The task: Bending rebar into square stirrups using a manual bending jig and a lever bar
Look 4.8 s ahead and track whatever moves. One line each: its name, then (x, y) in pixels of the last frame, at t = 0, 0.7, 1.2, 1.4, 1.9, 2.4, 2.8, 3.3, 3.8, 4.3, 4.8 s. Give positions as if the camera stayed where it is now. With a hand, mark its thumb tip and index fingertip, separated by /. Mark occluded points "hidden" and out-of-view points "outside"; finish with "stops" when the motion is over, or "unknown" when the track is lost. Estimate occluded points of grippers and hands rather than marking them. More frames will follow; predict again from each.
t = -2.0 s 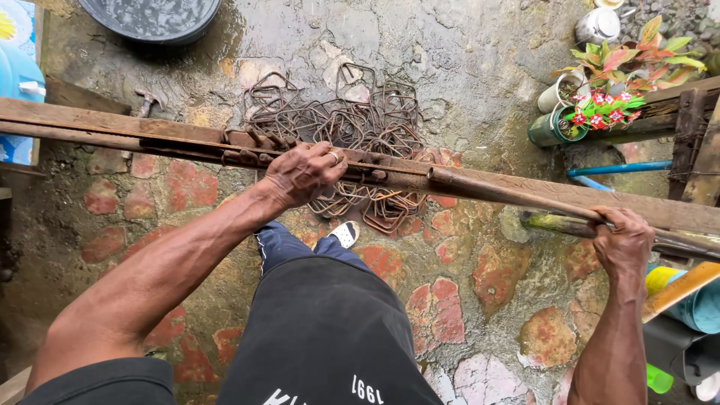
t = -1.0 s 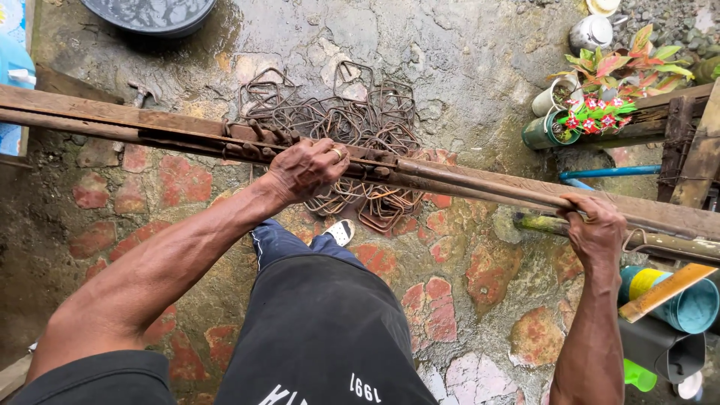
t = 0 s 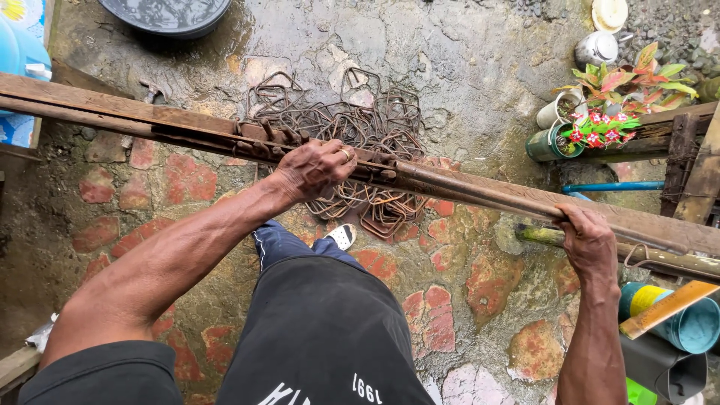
rusty steel lever pipe: (526, 202) (537, 220) (539, 218) (534, 219) (529, 216) (527, 213) (524, 213) (518, 206) stops
thin rusty rebar rod: (169, 125) (164, 115) (155, 111) (159, 111) (155, 109) (132, 104) stops
left hand: (337, 168)/(350, 160) (342, 166)/(347, 162) (344, 168)/(352, 159) (340, 168)/(352, 158) (343, 155)/(350, 150) (216, 163)/(215, 82) (174, 155)/(168, 117) (178, 152)/(171, 107) (182, 155)/(167, 111) stops
right hand: (561, 220)/(557, 206) (549, 236)/(553, 224) (601, 247)/(617, 262) (619, 253)/(616, 250) (613, 254)/(621, 241) (603, 258)/(614, 240) stops

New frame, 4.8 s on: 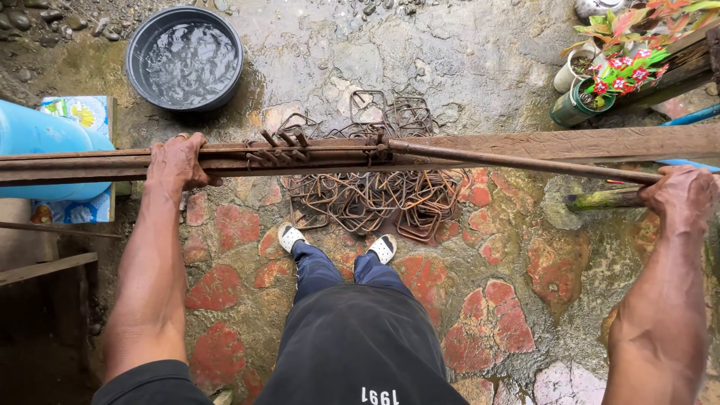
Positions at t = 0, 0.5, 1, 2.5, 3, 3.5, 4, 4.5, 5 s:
rusty steel lever pipe: (544, 165) (544, 166) (545, 164) hidden hidden hidden (345, 325) (378, 314) (370, 322)
thin rusty rebar rod: (169, 151) (169, 150) (167, 151) (185, 145) (191, 142) (171, 150) (174, 154) (200, 156) (184, 160)
left hand: (215, 188)/(199, 152) (216, 187)/(197, 152) (217, 188)/(198, 152) (223, 179)/(202, 146) (226, 178)/(212, 144) (217, 184)/(200, 147) (225, 178)/(206, 150) (228, 183)/(205, 155) (202, 155)/(196, 155)

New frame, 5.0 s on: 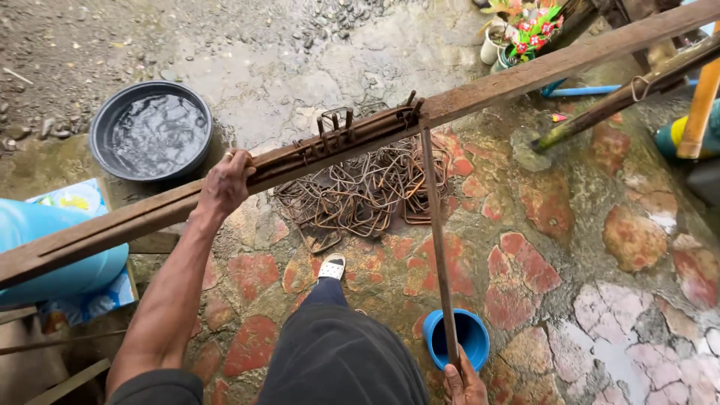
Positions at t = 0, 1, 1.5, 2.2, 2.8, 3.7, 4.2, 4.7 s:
rusty steel lever pipe: (442, 270) hidden hidden (335, 232) (314, 276) (440, 222) (510, 192) (494, 210)
thin rusty rebar rod: (236, 174) (248, 165) (273, 162) (250, 171) (261, 165) (261, 168) (261, 190) (261, 207)
left hand: (250, 166)/(246, 167) (266, 172)/(256, 140) (288, 185)/(273, 170) (277, 179)/(260, 168) (285, 179)/(259, 168) (280, 164)/(274, 162) unknown

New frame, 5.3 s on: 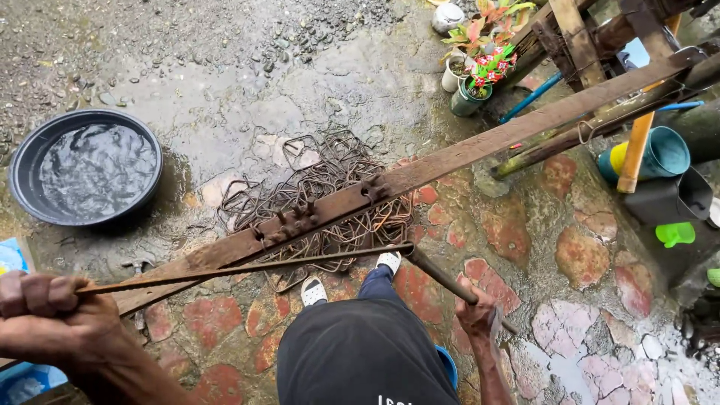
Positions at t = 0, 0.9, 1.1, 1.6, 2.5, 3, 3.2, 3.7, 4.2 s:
rusty steel lever pipe: (461, 291) (402, 296) (368, 294) (413, 274) (487, 137) (476, 149) stops
thin rusty rebar rod: (214, 273) (186, 294) (195, 285) (281, 291) (426, 158) (422, 167) stops
left hand: (1, 292)/(13, 317) (49, 296)/(94, 292) (156, 321)/(188, 303) outside/(46, 307) (322, 226)/(328, 225) stops
right hand: (465, 285)/(468, 308) (431, 302)/(445, 298) (413, 298)/(417, 299) (448, 280)/(461, 269) (506, 142)/(520, 128) (487, 156)/(490, 139) (484, 157)/(483, 141) (479, 158)/(478, 142) (477, 157)/(477, 143)

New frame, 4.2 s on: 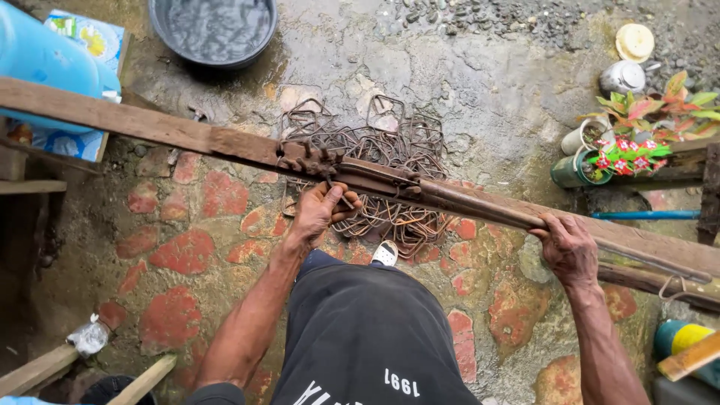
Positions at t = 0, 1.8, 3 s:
rusty steel lever pipe: (529, 219) (549, 220) (557, 220)
thin rusty rebar rod: (467, 200) (488, 201) (483, 202)
left hand: (341, 188)/(345, 190) (338, 171)/(338, 158) (334, 184)/(333, 167)
right hand: (531, 229)/(542, 215) (638, 262)/(652, 253) (640, 259)/(650, 271)

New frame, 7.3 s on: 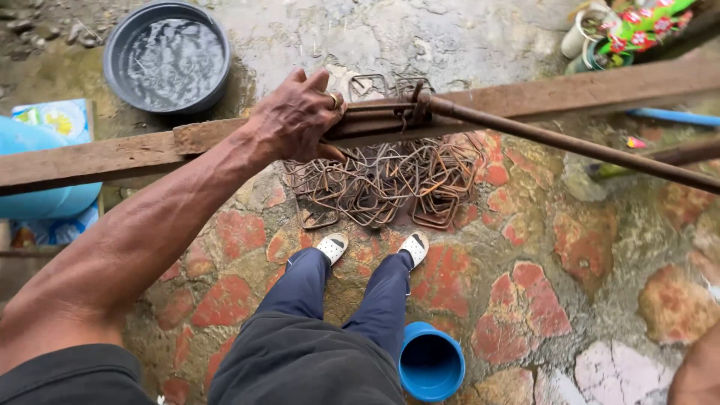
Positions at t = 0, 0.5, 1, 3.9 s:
rusty steel lever pipe: hidden (609, 235) (484, 350) hidden
thin rusty rebar rod: (506, 126) (508, 171) (436, 233) hidden
left hand: (344, 167)/(322, 121) (348, 178)/(312, 134) (359, 174)/(323, 138) (277, 306)/(262, 303)

